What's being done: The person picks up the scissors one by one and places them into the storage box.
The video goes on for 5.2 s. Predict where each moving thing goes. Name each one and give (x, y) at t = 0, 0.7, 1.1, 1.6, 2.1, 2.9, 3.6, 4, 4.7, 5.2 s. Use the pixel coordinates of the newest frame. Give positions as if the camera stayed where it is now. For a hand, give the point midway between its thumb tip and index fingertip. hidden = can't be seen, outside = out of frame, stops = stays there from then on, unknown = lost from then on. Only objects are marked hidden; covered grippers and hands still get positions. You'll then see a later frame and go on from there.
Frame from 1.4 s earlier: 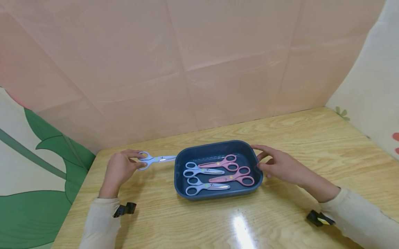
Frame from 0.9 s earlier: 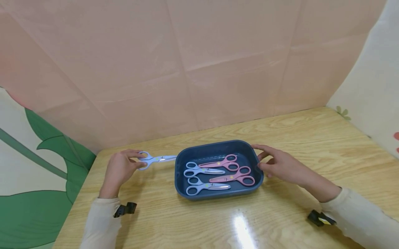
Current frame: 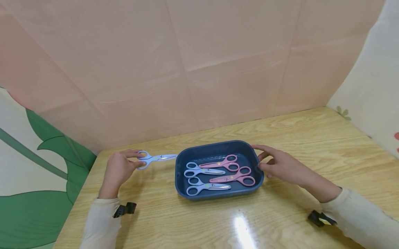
light blue scissors: (156, 158) (155, 158) (155, 158) (158, 158) (162, 159) (169, 162) (173, 166) (176, 168) (179, 171) (181, 171)
left hand: (152, 160) (151, 159) (151, 159) (153, 159) (157, 161) (163, 163) (169, 167) (171, 168) (174, 171) (176, 171)

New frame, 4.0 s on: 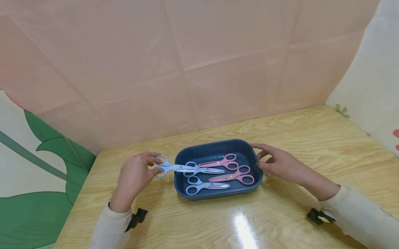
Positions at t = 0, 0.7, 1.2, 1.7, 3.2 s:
light blue scissors: (175, 167) (178, 171) (181, 171) (185, 173) (201, 176)
left hand: (170, 168) (173, 171) (176, 170) (180, 171) (195, 178)

